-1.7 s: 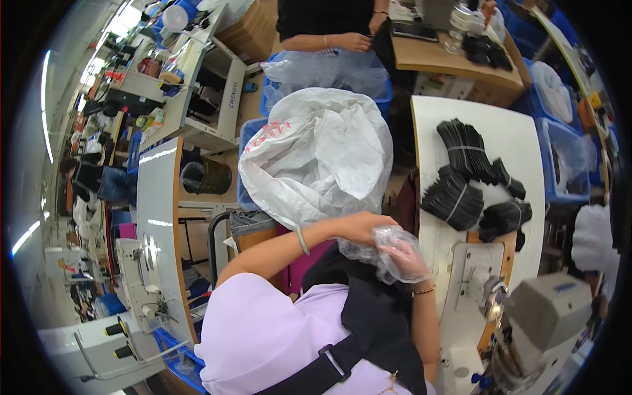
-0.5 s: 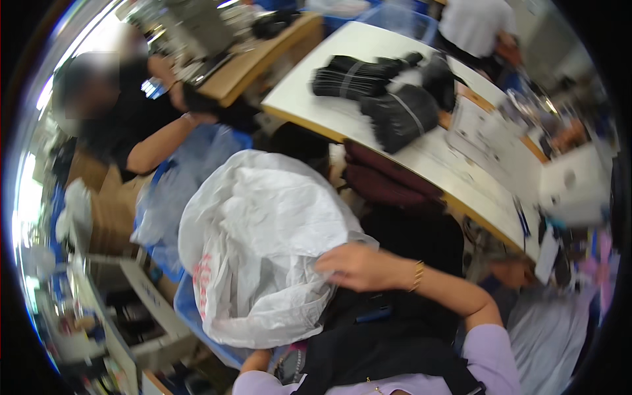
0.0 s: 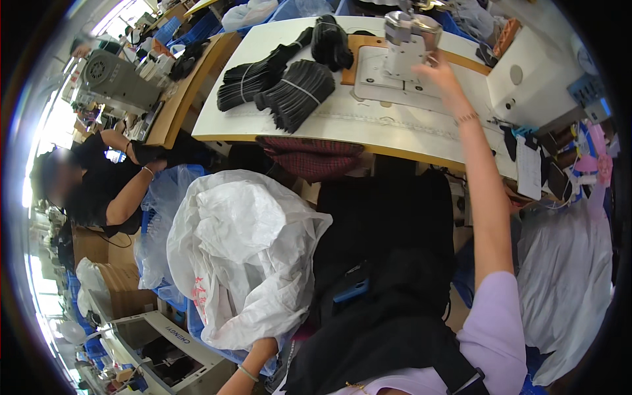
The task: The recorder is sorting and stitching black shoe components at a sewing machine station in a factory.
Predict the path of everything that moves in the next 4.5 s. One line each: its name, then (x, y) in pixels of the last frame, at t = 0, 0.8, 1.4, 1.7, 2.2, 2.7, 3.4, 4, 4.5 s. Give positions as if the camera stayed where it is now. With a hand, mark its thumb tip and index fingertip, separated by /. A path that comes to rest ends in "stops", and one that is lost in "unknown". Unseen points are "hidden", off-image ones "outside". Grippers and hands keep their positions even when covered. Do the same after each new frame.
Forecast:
large bundle of curved black shoe pieces: (247, 84) (247, 84) (247, 84) (247, 84) (247, 84) (247, 84) (247, 84) (270, 72) (250, 77)
left hand: (283, 345)/(275, 345) (407, 226)/(407, 228) (375, 243)/(375, 240) (378, 196)/(378, 193) (401, 184)/(399, 179) (372, 190)/(370, 193) (247, 110)/(234, 83) (273, 108)/(267, 64) (275, 91)/(246, 68)
right hand: (419, 66)/(426, 50) (420, 88)/(427, 67) (429, 73)/(439, 54) (432, 89)/(442, 71) (450, 95)/(444, 90) (431, 73)/(433, 64) (338, 119)/(317, 72) (336, 117)/(290, 83) (325, 124)/(292, 83)

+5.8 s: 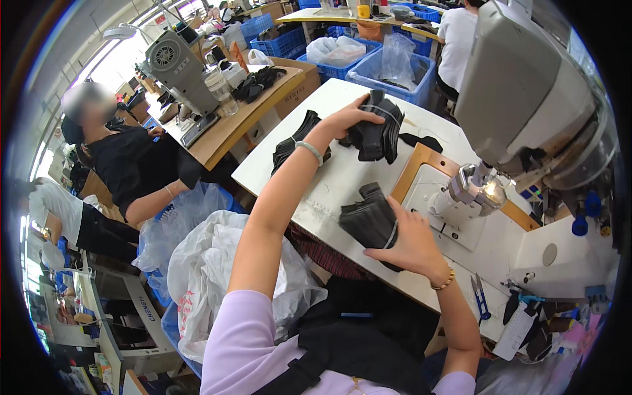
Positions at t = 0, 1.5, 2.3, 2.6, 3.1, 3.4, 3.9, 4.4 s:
large bundle of curved black shoe pieces: (299, 144) (299, 144) (322, 192) (371, 219) (372, 216) (369, 226) (371, 227) (365, 224)
thick banded bundle of black shoe pieces: (372, 222) (374, 106) stops
medium banded bundle of black shoe pieces: (375, 125) (333, 92) stops
thin banded bundle of black shoe pieces: hidden (367, 142) (380, 151) stops
white elastic band: (299, 155) (299, 155) (328, 185) (375, 215) (375, 212) (369, 224) (368, 231) (361, 221)
left hand: (382, 121)/(370, 97) (318, 85)/(310, 84) (309, 170)/(332, 173) (344, 187)/(356, 205) (357, 213)/(355, 204) (353, 230)/(351, 200) (352, 238)/(352, 200) (342, 219)/(339, 195)
right hand: (369, 253)/(390, 197) (357, 146)/(359, 138) (333, 201)/(348, 187) (374, 226)/(409, 200) (385, 238)/(396, 227) (381, 251)/(391, 244) (381, 255)/(390, 254) (373, 253)/(385, 246)

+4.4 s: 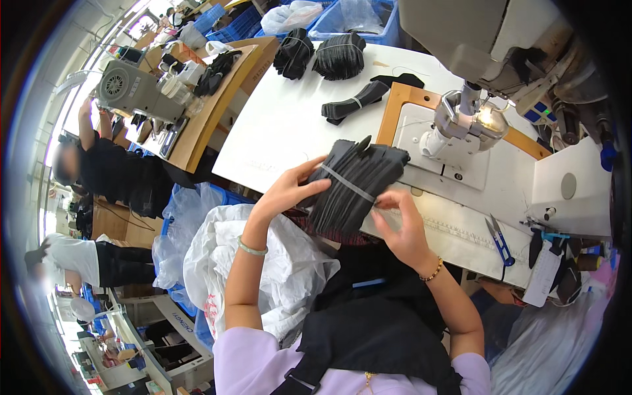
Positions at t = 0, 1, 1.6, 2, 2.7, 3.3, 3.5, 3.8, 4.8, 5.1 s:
large bundle of curved black shoe pieces: (354, 186) (354, 161) (356, 172) (350, 185) (341, 154) (353, 159) (357, 165) (358, 164) (354, 164) (362, 163)
white elastic band: (348, 184) (371, 157) (385, 148) hidden hidden hidden hidden hidden hidden hidden
left hand: (329, 185)/(322, 160) (347, 196)/(332, 132) (334, 206)/(338, 145) (327, 214)/(335, 155) (339, 191)/(312, 137) (361, 200)/(323, 149) (348, 180)/(321, 152) (354, 179)/(331, 155) (348, 182)/(336, 162) (354, 189)/(336, 162)
right hand: (371, 215)/(382, 204) (402, 170)/(403, 185) (385, 124)/(374, 126) (380, 134)/(378, 141) (463, 190)/(465, 182) (367, 173)/(369, 159) (376, 170)/(384, 154) (374, 172)/(397, 151) (372, 188)/(399, 160) (372, 186)/(407, 159)

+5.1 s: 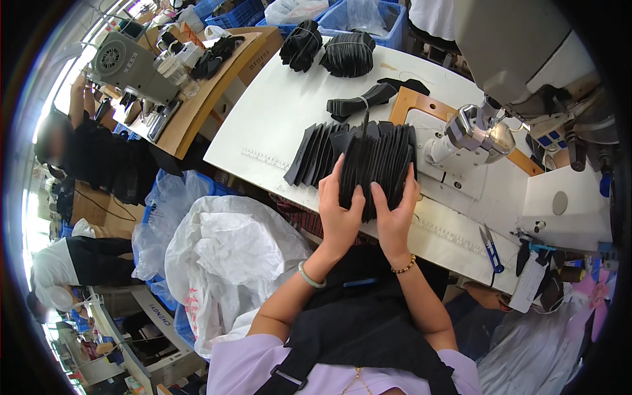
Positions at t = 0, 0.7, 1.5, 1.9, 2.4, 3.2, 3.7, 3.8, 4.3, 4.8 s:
large bundle of curved black shoe pieces: (365, 163) (354, 159) (354, 159) (354, 159) (348, 156) (353, 154) (352, 152) (353, 151) (353, 147) (306, 156)
left hand: (357, 189)/(340, 160) (419, 249)/(422, 217) (418, 257)/(426, 224) (409, 252)/(406, 201) (365, 197)/(359, 173) (341, 166)/(347, 157) (316, 154)/(325, 145) (307, 151)/(315, 138) (325, 156)/(313, 147) (298, 178)/(293, 179)
right hand: (375, 187)/(411, 164) (442, 231)/(425, 208) (432, 251)/(422, 209) (412, 214)/(412, 192) (377, 186)/(377, 153) (351, 138)/(350, 147) (332, 146)/(368, 135) (331, 148)/(377, 121) (342, 150)/(392, 127) (299, 155)/(306, 116)

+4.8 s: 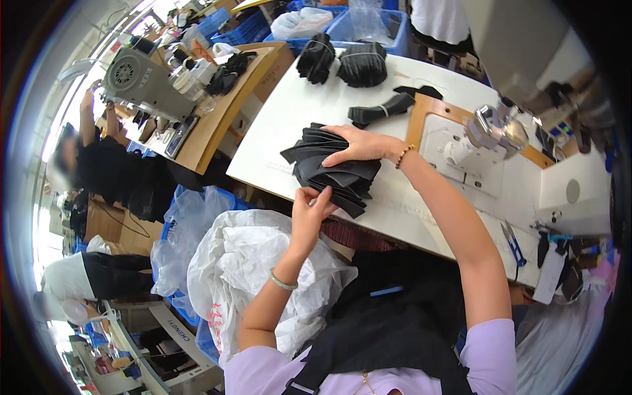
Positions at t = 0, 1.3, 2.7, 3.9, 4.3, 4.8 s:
large bundle of curved black shoe pieces: (332, 167) (340, 143) (339, 143) (337, 143) (334, 144) (331, 145)
small stack of curved black shoe pieces: hidden hidden (379, 150) (393, 154) (388, 154) (397, 155)
left hand: (326, 188)/(320, 190) (378, 193)/(384, 178) (345, 148)/(338, 136) (372, 180)/(365, 164) (368, 179)/(352, 162) (385, 185)/(381, 175)
right hand: (326, 166)/(328, 128) (376, 100)/(383, 86) (374, 154)/(380, 143) (378, 155)/(389, 143) (369, 158)/(387, 156) (379, 152)/(396, 150)

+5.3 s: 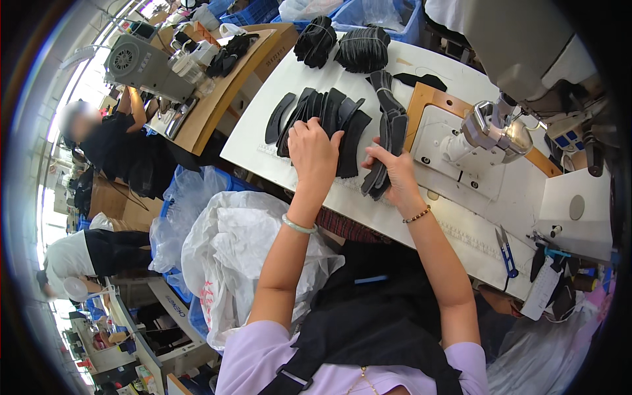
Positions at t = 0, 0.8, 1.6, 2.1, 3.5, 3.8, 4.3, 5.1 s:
small stack of curved black shoe pieces: (387, 150) (365, 134) (400, 160) (526, 215) (526, 199) stops
curved black shoe piece: hidden hidden hidden hidden (368, 154) (366, 156) (377, 175) (391, 186)
curved black shoe piece: hidden hidden hidden hidden (336, 148) (350, 151) (356, 162) (376, 186)
left hand: (337, 132)/(315, 120) (345, 163)/(346, 138) (380, 194)/(379, 171) (335, 151)/(315, 137) (337, 165)/(336, 164) (342, 168)/(333, 165) (351, 178)/(345, 174) (373, 199)/(365, 188)
right hand: (369, 146)/(373, 140) (350, 131)/(359, 128) (386, 162)/(399, 148) (518, 202)/(531, 197) (373, 145)/(380, 145) (362, 153)/(366, 148) (385, 165)/(383, 161) (394, 185)/(390, 174)

